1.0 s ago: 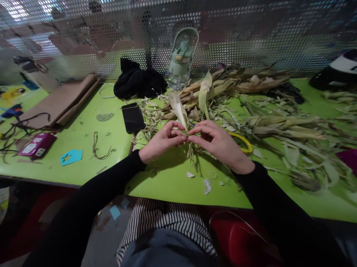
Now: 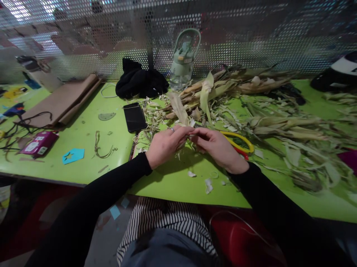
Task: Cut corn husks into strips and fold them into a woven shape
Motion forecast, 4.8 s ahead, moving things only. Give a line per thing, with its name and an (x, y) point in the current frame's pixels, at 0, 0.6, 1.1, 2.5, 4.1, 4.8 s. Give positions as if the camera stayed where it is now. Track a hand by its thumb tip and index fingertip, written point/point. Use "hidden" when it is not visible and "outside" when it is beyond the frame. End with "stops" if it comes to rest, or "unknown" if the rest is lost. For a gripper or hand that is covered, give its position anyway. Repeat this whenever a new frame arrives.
knotted bunch of pale corn husk strips: (189, 135) (189, 131) (179, 132) (168, 122) (174, 112) (175, 113)
scissors with red and yellow handles: (232, 141) (232, 141) (232, 141) (232, 141) (217, 156) (212, 156)
left hand: (186, 136)/(191, 131) (185, 132)/(182, 133) (177, 127)/(174, 128) (177, 124)/(174, 127) (177, 119)/(177, 122) (179, 122)/(181, 126)
right hand: (187, 136)/(187, 138) (194, 135)/(194, 137) (190, 141)/(191, 144) (248, 113)/(245, 113) (221, 169)/(220, 166) (214, 169)/(216, 167)

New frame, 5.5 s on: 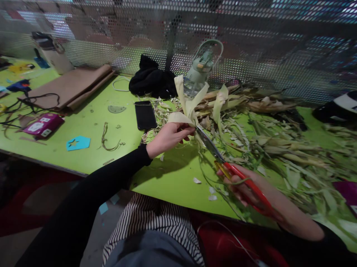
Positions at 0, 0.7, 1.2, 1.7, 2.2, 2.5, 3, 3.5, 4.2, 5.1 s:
knotted bunch of pale corn husk strips: (190, 119) (192, 121) (190, 122) (198, 123) (191, 126) (194, 130) (208, 147) (211, 149) (215, 141) (208, 133)
scissors with red and yellow handles: (228, 168) (233, 158) (237, 153) (257, 157) (257, 157) (257, 157) (257, 157) (257, 157) (257, 157) (238, 155)
left hand: (194, 129)/(194, 134) (193, 134)/(191, 135) (193, 133)/(194, 138) (196, 135)/(201, 142) (207, 137)/(200, 140) (202, 140)/(199, 145) (201, 160)/(199, 166) (209, 162)/(200, 160) (210, 145)/(207, 154) (202, 137)/(204, 149)

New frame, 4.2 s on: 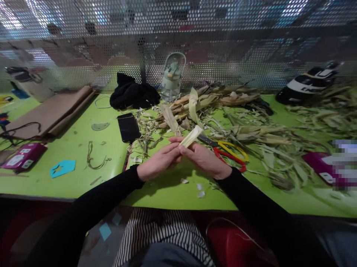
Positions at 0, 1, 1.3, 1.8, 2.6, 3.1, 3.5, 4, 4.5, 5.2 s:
knotted bunch of pale corn husk strips: (189, 139) (183, 133) (172, 123) (178, 130) (169, 127) (172, 130) (175, 136) (176, 136) (178, 137) (177, 141)
scissors with red and yellow handles: (221, 149) (217, 147) (216, 147) (212, 147) (215, 140) stops
left hand: (186, 143)/(186, 152) (178, 138)/(183, 148) (170, 128)/(176, 137) (175, 133)/(181, 144) (171, 135)/(177, 133) (178, 138)/(184, 134) (174, 137)/(179, 138) (184, 143)/(182, 145) (182, 149)/(185, 146) (181, 146)/(179, 144)
right hand: (178, 147)/(168, 140) (226, 157)/(227, 151) unknown

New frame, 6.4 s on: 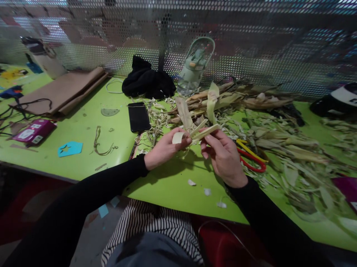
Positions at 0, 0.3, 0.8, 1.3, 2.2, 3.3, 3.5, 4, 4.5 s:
left hand: (197, 139)/(187, 140) (197, 140)/(188, 143) (200, 143)/(189, 142) (198, 143)/(187, 140) (198, 140)/(185, 139) (199, 147)/(189, 146) (197, 144)/(189, 145) (186, 131)/(181, 133) (190, 133)/(186, 133)
right hand: (203, 134)/(200, 133) (225, 126)/(216, 122) (224, 123)/(217, 129) (192, 141)/(194, 146) (192, 140)/(191, 143) (194, 140)/(196, 143) (194, 141)/(198, 142) (200, 136)/(197, 136) (189, 142)/(187, 137)

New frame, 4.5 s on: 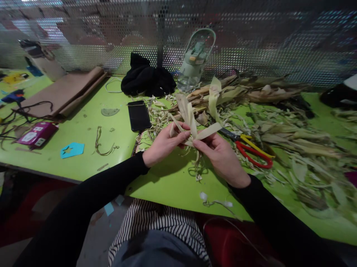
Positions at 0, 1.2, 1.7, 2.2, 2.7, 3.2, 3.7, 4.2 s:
knotted bunch of pale corn husk strips: (194, 136) (202, 140) (191, 142) (194, 139) (196, 141) (188, 141) (190, 143) (190, 150)
left hand: (192, 130)/(187, 130) (194, 142)/(197, 138) (195, 137)/(188, 139) (193, 134)/(186, 137) (202, 146)/(194, 138) (194, 136)/(189, 139) (196, 139)/(189, 141) (193, 131)/(185, 137)
right hand: (191, 140)/(189, 134) (193, 139)/(200, 138) (189, 142)/(193, 141) (198, 134)/(199, 137) (196, 135)/(199, 136) (189, 142)/(193, 145) (196, 135)/(195, 143) (192, 140)/(192, 146)

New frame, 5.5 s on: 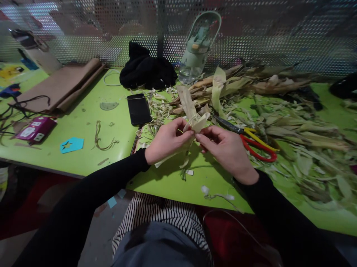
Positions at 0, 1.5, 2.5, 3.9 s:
knotted bunch of pale corn husk strips: (191, 135) (191, 139) (189, 146) (190, 141)
left hand: (193, 131)/(186, 133) (190, 140)/(188, 140) (197, 136)/(195, 140) (196, 129)/(191, 134)
right hand: (194, 136)/(195, 137) (195, 140)/(196, 143) (195, 137)/(197, 140) (204, 130)/(207, 132)

